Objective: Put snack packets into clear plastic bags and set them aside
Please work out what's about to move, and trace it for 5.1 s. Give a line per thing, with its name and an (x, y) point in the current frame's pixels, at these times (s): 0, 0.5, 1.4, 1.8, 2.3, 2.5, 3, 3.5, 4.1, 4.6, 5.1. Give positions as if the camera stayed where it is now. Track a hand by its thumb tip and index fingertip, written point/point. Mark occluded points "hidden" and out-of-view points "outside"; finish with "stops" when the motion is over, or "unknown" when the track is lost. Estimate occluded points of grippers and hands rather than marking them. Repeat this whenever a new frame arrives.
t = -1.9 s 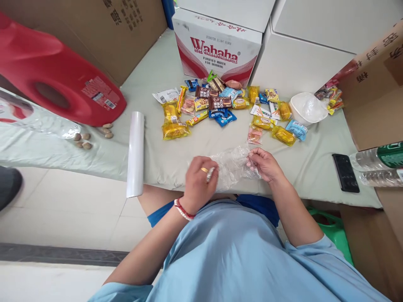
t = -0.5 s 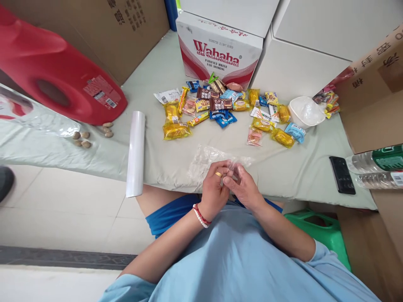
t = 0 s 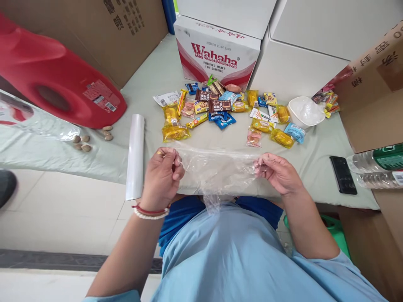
clear plastic bag: (217, 170) (219, 164) (227, 165) (220, 162) (226, 163) (229, 163) (219, 160) stops
brown snack packet: (220, 107) (220, 107) (220, 107) (220, 107) (220, 107) (220, 107) (241, 113) (245, 112) stops
brown snack packet: (207, 96) (207, 96) (207, 96) (207, 96) (207, 96) (207, 96) (207, 96) (207, 96) (202, 96) (251, 82) (228, 121)
dark blue cookie packet: (216, 116) (216, 116) (216, 116) (216, 116) (216, 116) (216, 116) (235, 119) (239, 119) stops
long yellow snack bar: (198, 121) (198, 121) (198, 121) (198, 121) (198, 121) (198, 121) (198, 121) (193, 119) (217, 121) stops
right hand: (263, 158)/(260, 164) (251, 145)/(252, 149) (253, 155)/(255, 147) (254, 154)/(255, 146) (259, 153)/(258, 148) (235, 128)/(233, 118) (236, 122)/(234, 112) (205, 125)/(204, 121) (209, 107)/(206, 90) (250, 79)/(250, 89) (232, 129)/(232, 123)

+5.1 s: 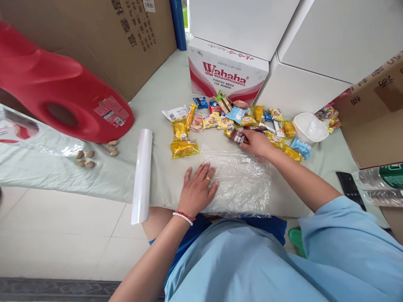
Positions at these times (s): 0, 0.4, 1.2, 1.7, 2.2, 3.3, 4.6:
brown snack packet: (255, 128) (255, 128) (243, 158) (236, 186) (231, 183) (235, 186) (231, 175)
brown snack packet: (239, 138) (264, 115) (255, 159) (250, 162) (234, 182) (236, 184) (231, 172)
right hand: (241, 145)/(241, 138) (261, 125)/(260, 116) (258, 168)/(247, 154) (247, 172)/(250, 168) (234, 194)/(236, 175) (234, 197)/(241, 175) (240, 180)/(234, 169)

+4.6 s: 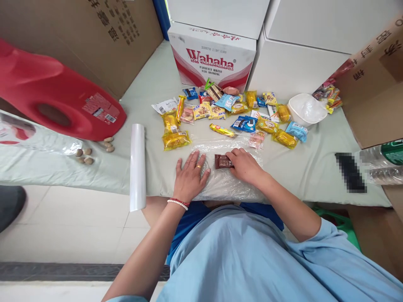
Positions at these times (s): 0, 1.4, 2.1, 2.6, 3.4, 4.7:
clear plastic bag: (224, 172) (222, 154) (218, 153) (222, 160) (220, 167) (223, 157)
left hand: (208, 170)/(206, 155) (186, 155)/(187, 148) (224, 168)/(228, 163) unknown
right hand: (233, 167)/(227, 157) (243, 137)/(242, 138) (229, 159)/(228, 162) (228, 171)/(225, 177) (230, 175)/(220, 166) (226, 155)/(225, 158)

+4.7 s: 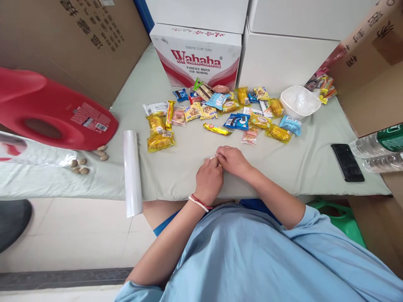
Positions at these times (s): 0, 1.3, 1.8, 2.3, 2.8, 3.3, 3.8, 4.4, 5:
clear plastic bag: (216, 157) (339, 110) (329, 95) (331, 100) stops
clear plastic bag: hidden hidden hidden (294, 101) (246, 148) (221, 170) (224, 174) (224, 166) (232, 185)
brown snack packet: hidden (339, 110) (329, 95) (331, 100) stops
brown snack packet: hidden (338, 110) (329, 96) hidden hidden hidden hidden hidden hidden
right hand: (219, 154)/(218, 158) (343, 104)/(338, 108) (330, 88)/(327, 95) (296, 108)/(296, 108) (252, 154)/(255, 154) (225, 177)/(226, 177) (226, 182)/(228, 183) (234, 169)/(239, 174) (237, 174)/(242, 176)

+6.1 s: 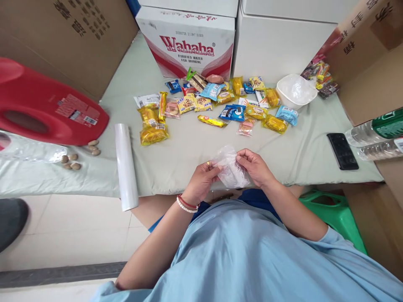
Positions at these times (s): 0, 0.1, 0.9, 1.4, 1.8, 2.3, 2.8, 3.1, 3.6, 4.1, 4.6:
clear plastic bag: (230, 168) (226, 162) (225, 159) (230, 155) (218, 157) (211, 162) (203, 164) (203, 164) (202, 161) (216, 156) (203, 160)
left hand: (225, 166)/(224, 165) (223, 163)/(220, 164) (202, 150)/(199, 156) (225, 158)/(219, 164) (193, 160)/(183, 161) (172, 162)/(160, 155) (233, 159)/(230, 162) (231, 161)/(227, 162) (226, 161)/(222, 162) (186, 170)/(181, 172) (170, 163)/(179, 163)
right hand: (236, 156)/(237, 158) (239, 153)/(241, 156) (241, 147)/(245, 153) (241, 148)/(244, 152) (249, 145)/(254, 149) (246, 154)/(247, 155) (243, 162)/(234, 160) (240, 165)/(234, 161) (234, 149)/(234, 151) (246, 153)/(247, 150) (208, 148)/(207, 150)

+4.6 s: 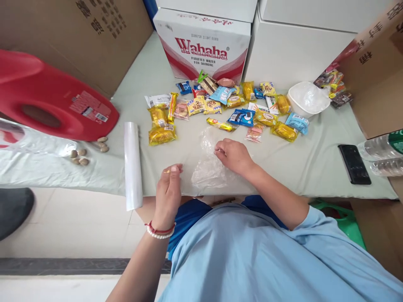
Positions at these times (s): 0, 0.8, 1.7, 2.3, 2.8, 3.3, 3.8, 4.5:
clear plastic bag: (209, 164) (219, 174) (225, 172) (227, 171) (229, 165) stops
dark blue cookie packet: (236, 117) (236, 117) (236, 117) (236, 117) (236, 117) (235, 116) (245, 107) (248, 100)
left hand: (178, 165)/(186, 165) (183, 161)/(183, 165) (198, 157)/(198, 160) (206, 152)/(206, 147) (209, 154)/(207, 140) stops
right hand: (216, 152)/(214, 153) (244, 160)/(247, 151) (240, 148)/(247, 150) (241, 149)/(245, 151) (252, 128)/(252, 130) (238, 118)/(234, 113) (239, 118)/(249, 108) (242, 109)/(247, 107)

